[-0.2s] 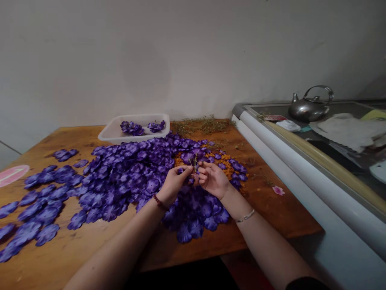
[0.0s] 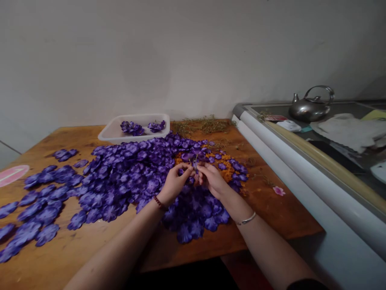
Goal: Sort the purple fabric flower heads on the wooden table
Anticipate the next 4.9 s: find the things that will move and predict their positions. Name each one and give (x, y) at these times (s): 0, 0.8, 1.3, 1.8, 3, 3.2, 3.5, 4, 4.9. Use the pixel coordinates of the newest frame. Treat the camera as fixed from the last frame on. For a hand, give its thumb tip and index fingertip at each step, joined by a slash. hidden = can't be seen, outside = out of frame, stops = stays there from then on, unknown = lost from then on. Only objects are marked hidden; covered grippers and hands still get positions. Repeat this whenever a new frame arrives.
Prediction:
purple fabric flower sprig: (194, 162) (195, 161) (202, 160) (197, 169) (194, 175) (195, 175) (206, 162) stops
left hand: (195, 167)/(193, 171) (193, 167)/(192, 171) (176, 158)/(179, 172) (195, 170)/(193, 172) (190, 169)/(185, 178) (195, 170)/(191, 180) (186, 165)/(187, 166) (183, 173)/(180, 176) (167, 166)/(165, 164)
right hand: (196, 166)/(197, 166) (196, 164)/(195, 166) (197, 162)/(198, 165) (190, 171)/(192, 175) (188, 177)/(185, 180) (192, 180)/(190, 186) (201, 160)/(200, 164) (198, 164)/(203, 165) (194, 172)/(202, 170)

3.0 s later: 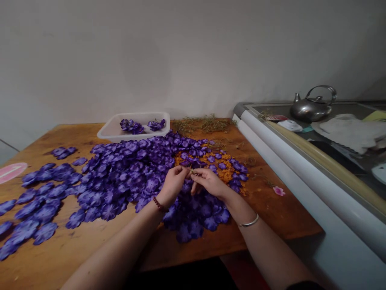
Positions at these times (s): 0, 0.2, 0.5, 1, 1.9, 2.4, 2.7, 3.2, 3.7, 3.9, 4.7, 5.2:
purple fabric flower sprig: (194, 175) (196, 175) (206, 162) stops
left hand: (190, 168)/(185, 177) (195, 169)/(191, 180) (186, 164)/(187, 166) (183, 173)/(180, 175) (167, 165)/(164, 163) (168, 161)/(166, 166) (183, 166)/(185, 164) (186, 169)/(189, 166) (181, 167)/(181, 168) (182, 166)/(185, 166) (191, 173)/(192, 172) (193, 173)/(195, 173)
right hand: (188, 177)/(185, 179) (192, 179)/(190, 186) (201, 160)/(200, 163) (198, 163)/(203, 165) (194, 171)/(203, 170) (197, 168)/(204, 168) (195, 170)/(202, 171) (197, 167)/(202, 169) (198, 167)/(200, 166) (197, 168)/(200, 164) (197, 168)/(197, 164) (195, 169)/(195, 164)

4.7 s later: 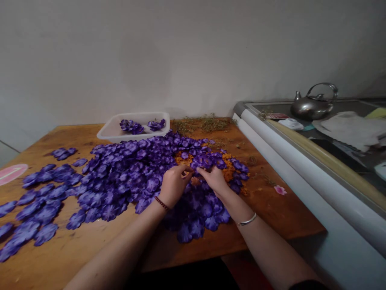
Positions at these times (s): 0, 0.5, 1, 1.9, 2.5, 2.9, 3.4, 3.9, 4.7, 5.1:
left hand: (191, 173)/(193, 172) (193, 173)/(195, 173) (191, 169)/(185, 171) (188, 171)/(185, 174) (193, 167)/(183, 172) (193, 168)/(184, 171) (191, 170)/(186, 173) (190, 168)/(183, 172) stops

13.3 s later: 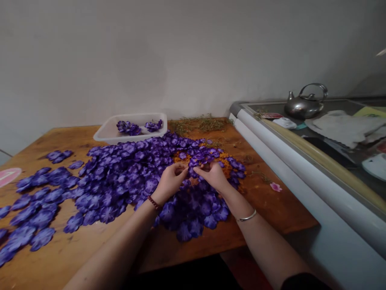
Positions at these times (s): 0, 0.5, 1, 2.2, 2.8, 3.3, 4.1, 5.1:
left hand: (191, 168)/(190, 172) (192, 170)/(189, 175) (174, 168)/(175, 168) (195, 171)/(190, 170) (192, 174)/(192, 173) (189, 173)/(187, 172) (188, 168)/(181, 169) (191, 170)/(189, 166)
right hand: (193, 168)/(199, 167) (194, 169)/(198, 168) (195, 168)/(201, 169) (198, 166)/(200, 167) (195, 168)/(199, 170) (192, 169)/(195, 169) (192, 170)/(193, 166) (196, 166)/(191, 166)

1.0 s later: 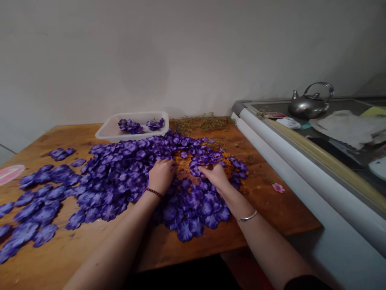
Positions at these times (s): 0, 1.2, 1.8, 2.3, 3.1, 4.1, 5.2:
purple fabric flower sprig: (204, 162) (205, 161) (203, 162) (203, 160) (200, 160) (200, 160) (194, 166)
left hand: (176, 167)/(176, 168) (197, 170)/(192, 170) (194, 173)/(194, 173) (191, 173)/(188, 172) (190, 168)/(183, 168) (192, 169)/(191, 165) (189, 170)/(190, 166)
right hand: (197, 167)/(203, 168) (199, 165)/(202, 167) (196, 168)/(201, 169) (194, 169)/(197, 169) (194, 169)/(195, 165) (197, 165)/(192, 165) (189, 171)/(185, 175)

